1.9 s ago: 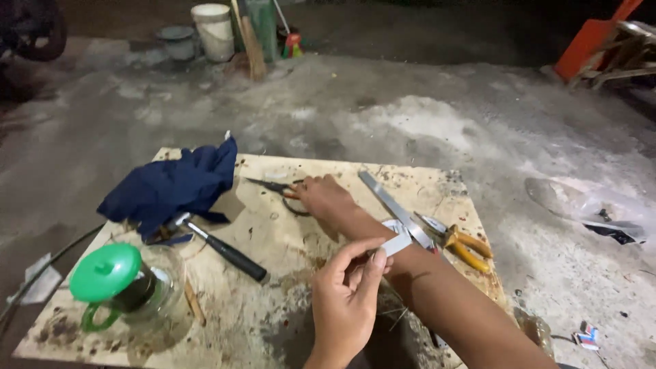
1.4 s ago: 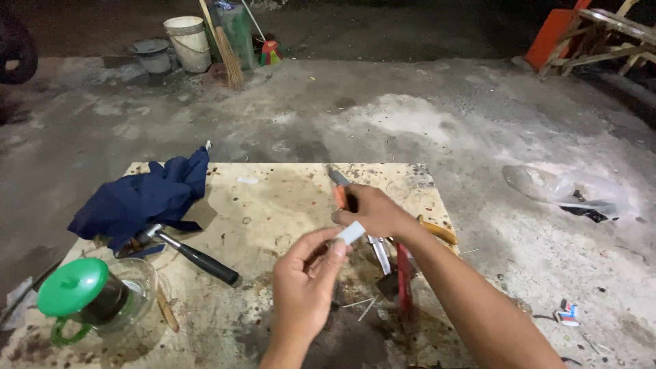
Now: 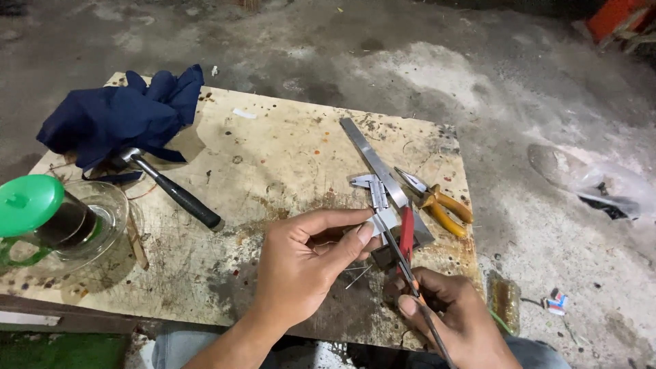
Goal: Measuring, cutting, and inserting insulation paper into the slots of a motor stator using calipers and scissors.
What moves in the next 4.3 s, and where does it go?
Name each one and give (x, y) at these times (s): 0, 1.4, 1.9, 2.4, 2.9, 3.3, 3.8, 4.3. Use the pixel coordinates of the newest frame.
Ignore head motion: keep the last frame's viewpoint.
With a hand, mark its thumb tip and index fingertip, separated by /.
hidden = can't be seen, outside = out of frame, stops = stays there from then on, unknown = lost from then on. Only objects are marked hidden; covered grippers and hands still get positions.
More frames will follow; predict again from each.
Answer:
right hand: (396, 293)/(400, 310) (399, 295)/(402, 312) (398, 295)/(413, 318) (400, 295)/(401, 313) stops

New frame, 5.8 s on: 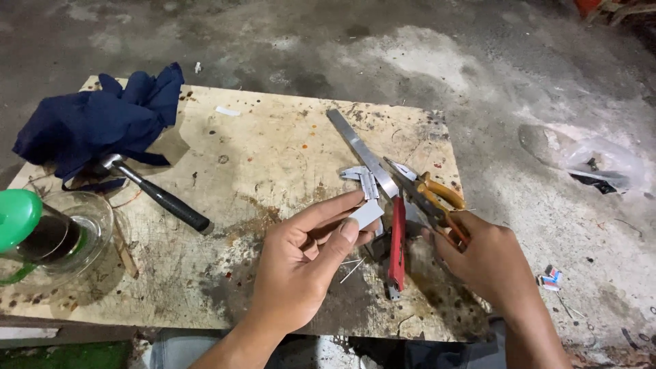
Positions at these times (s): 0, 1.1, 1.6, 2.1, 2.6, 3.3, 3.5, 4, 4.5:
black scissors with orange trim: (430, 207) (420, 203) (420, 203) (424, 211) (500, 231) (483, 214) (492, 210) (486, 216) (406, 257)
small white insulation paper strip: (366, 214) (379, 222) (364, 219) (389, 240) (408, 253) (400, 236) (400, 233) (403, 240) (359, 220)
left hand: (355, 233)/(362, 197) (374, 238)/(370, 207) (365, 233)/(358, 210) (382, 263)/(380, 256) (398, 274)/(405, 263) (391, 253)/(394, 223) (388, 253)/(395, 222) (397, 260)/(398, 228) (360, 236)/(359, 209)
right hand: (432, 238)/(444, 239) (410, 235)/(392, 217) (413, 233)/(404, 209) (436, 238)/(439, 211) (429, 262)/(431, 258) (425, 240)/(422, 228) (433, 235)/(431, 226) (420, 242)/(424, 234) (412, 298)/(399, 296)

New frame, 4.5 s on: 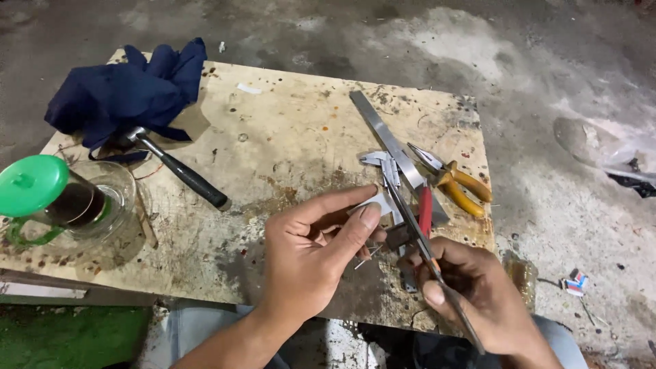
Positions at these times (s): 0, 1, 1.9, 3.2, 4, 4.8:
right hand: (426, 290)/(412, 286) (418, 276)/(404, 275) (421, 278)/(404, 278) (420, 285)/(397, 261) (421, 283)/(399, 266) (422, 284)/(399, 266)

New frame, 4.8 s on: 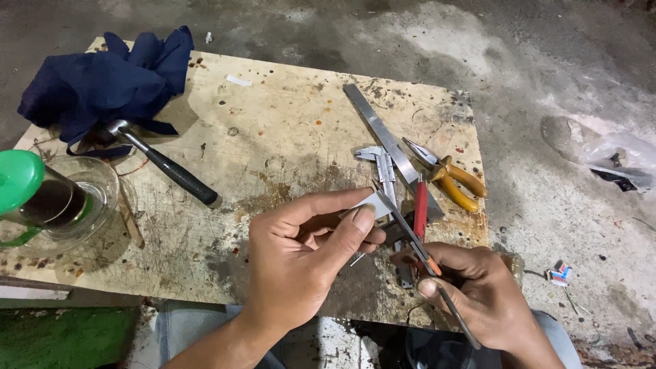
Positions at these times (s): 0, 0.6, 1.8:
black scissors with orange trim: (421, 252) (422, 253) (441, 189)
small white insulation paper strip: (373, 206) (372, 207) (410, 248)
left hand: (368, 223)/(371, 195) (367, 222)/(370, 194) (407, 242)/(419, 230)
right hand: (421, 281)/(396, 262) (419, 281)/(398, 255) (418, 263)/(423, 253)

